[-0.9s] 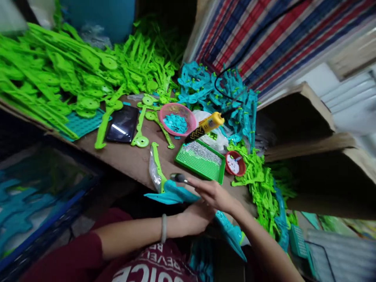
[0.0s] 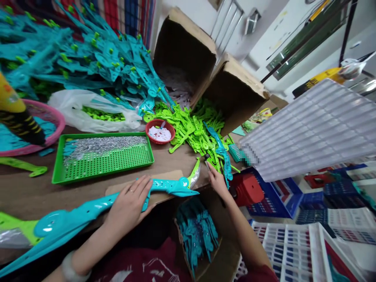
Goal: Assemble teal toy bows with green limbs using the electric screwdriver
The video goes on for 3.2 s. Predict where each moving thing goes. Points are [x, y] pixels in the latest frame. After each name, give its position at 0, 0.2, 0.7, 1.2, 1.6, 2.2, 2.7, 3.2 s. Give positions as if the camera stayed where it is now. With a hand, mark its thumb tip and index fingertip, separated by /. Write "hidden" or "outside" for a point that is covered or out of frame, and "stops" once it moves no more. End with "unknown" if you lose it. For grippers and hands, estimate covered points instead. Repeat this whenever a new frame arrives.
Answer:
assembled teal bow with green limbs: [120, 200] [126, 197] [128, 194] [134, 191] [135, 192] [132, 192] [122, 195] [119, 197]
small hammer with black handle: [213, 175] [221, 185] [205, 191] [179, 153] [176, 152] stops
left hand: [153, 201]/[154, 181] [154, 198]/[155, 179] [159, 196]/[156, 175] [163, 197]/[160, 176] [166, 195]/[162, 175] [163, 196]/[160, 176] [153, 197]/[151, 180] [150, 195]/[152, 182]
right hand: [212, 171]/[210, 163] [215, 178]/[214, 166] [200, 196]/[195, 183] [171, 139]/[170, 138] [158, 129]/[159, 125] [161, 124]/[163, 121] [165, 140]/[164, 141] [171, 184]/[168, 184]

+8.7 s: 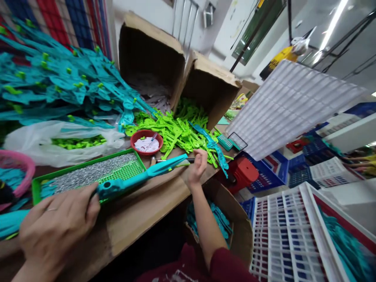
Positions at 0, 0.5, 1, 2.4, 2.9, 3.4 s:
assembled teal bow with green limbs: [91, 193] [106, 173] [102, 175] [76, 184] [45, 200] hidden
left hand: [95, 198]/[95, 177] [106, 177]/[100, 162] [94, 181]/[92, 168] [107, 180]/[77, 152] unknown
right hand: [203, 152]/[195, 149] [185, 134]/[174, 138] [185, 136]/[178, 141] [190, 145]/[186, 145] [179, 161]/[190, 145] [155, 192]/[156, 186]

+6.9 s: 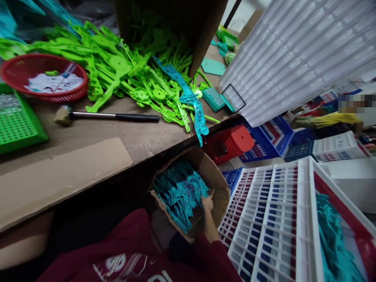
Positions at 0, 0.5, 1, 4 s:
teal bow half shell with wiring: [197, 188] [217, 180] [176, 159] hidden
right hand: [202, 196]/[205, 194] [224, 212]/[231, 213] [211, 185]/[225, 177] unknown

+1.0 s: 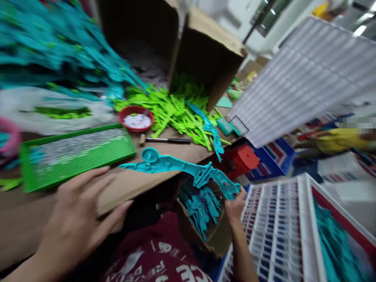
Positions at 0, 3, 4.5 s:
teal bow half shell with wiring: [197, 172] hidden [116, 161]

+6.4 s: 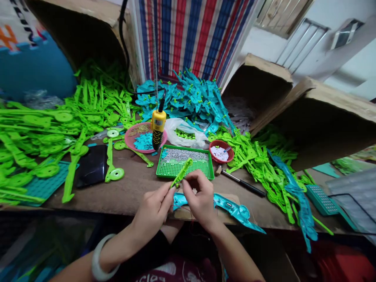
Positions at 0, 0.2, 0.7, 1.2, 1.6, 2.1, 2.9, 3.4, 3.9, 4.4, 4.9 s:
teal bow half shell with wiring: [214, 200] [214, 200] [214, 200] [214, 200] [214, 200] [214, 200] [214, 200] [214, 200] [196, 195] [203, 191] [202, 191]
green bow limb: [177, 180] [176, 183] [170, 186] [169, 187] [168, 185] [168, 183] [171, 185] [169, 182] [135, 184] [150, 183] [148, 183]
left hand: [175, 189]/[179, 192] [175, 191]/[179, 191] [170, 192]/[173, 199] [168, 193]/[171, 193] [167, 193]/[170, 189] [166, 190]/[169, 199] [169, 192]/[172, 201] [170, 186]/[170, 191] [139, 180]/[140, 183] [147, 188]/[145, 185] [145, 196]/[154, 192]
right hand: [183, 179]/[185, 182] [181, 184]/[183, 180] [175, 186]/[175, 188] [173, 184]/[174, 187] [173, 186]/[172, 187] [172, 183]/[171, 181] [173, 183]/[174, 183] [166, 172]/[169, 169] [173, 193]/[171, 196] [179, 199]/[176, 198] [163, 201]/[161, 204]

